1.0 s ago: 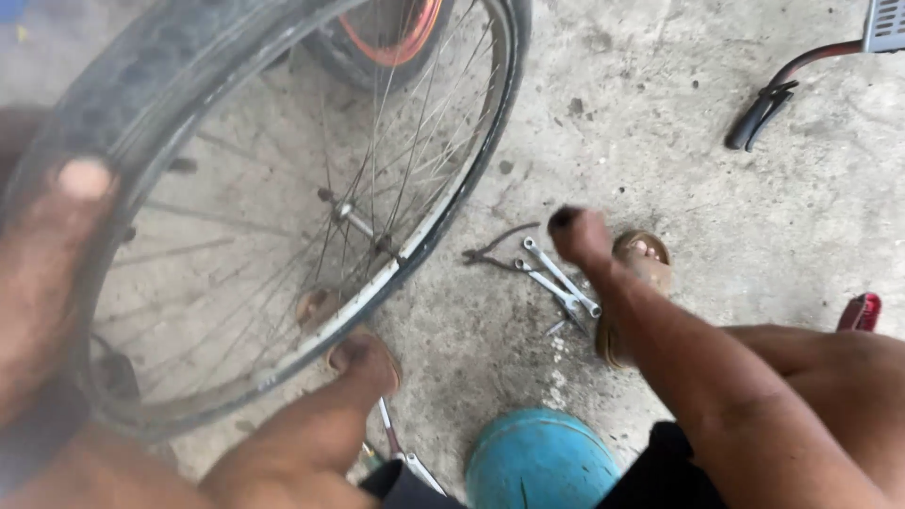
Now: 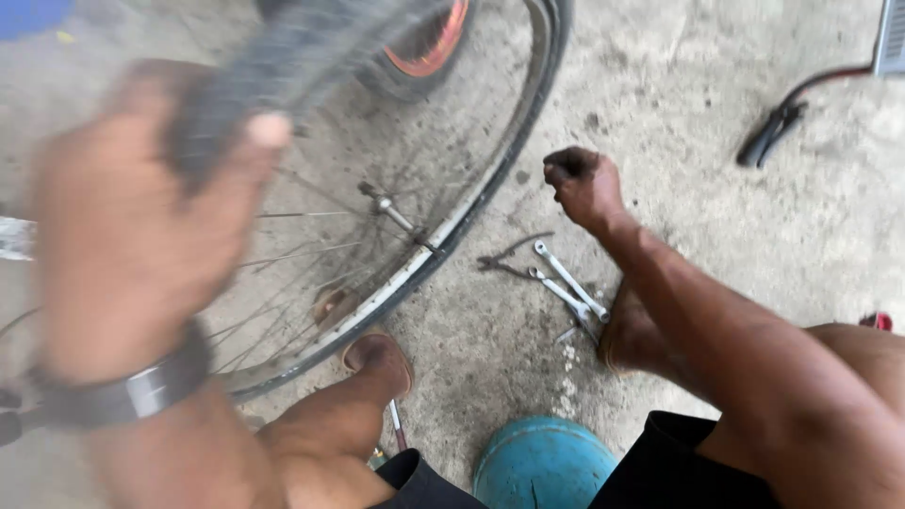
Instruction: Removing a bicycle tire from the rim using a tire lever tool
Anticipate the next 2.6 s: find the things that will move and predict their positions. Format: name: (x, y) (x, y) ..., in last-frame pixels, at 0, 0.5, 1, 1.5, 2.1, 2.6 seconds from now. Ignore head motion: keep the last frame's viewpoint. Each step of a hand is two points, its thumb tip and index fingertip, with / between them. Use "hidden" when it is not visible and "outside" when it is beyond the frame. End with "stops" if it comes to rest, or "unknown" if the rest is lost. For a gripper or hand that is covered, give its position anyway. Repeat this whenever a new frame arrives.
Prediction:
spoked bicycle wheel with dark tire: (365, 191) (388, 219) (399, 208) (411, 200) (405, 202) (406, 206)
left hand: (270, 122)/(234, 112) (352, 121)/(312, 112) (384, 106)/(327, 90) (405, 87)/(340, 63) (390, 101)/(334, 93) (390, 102)/(337, 101)
right hand: (547, 175)/(541, 169) (390, 150)/(379, 160) (385, 142)/(387, 156) (394, 127)/(399, 150) (386, 138)/(396, 164) (391, 137)/(397, 170)

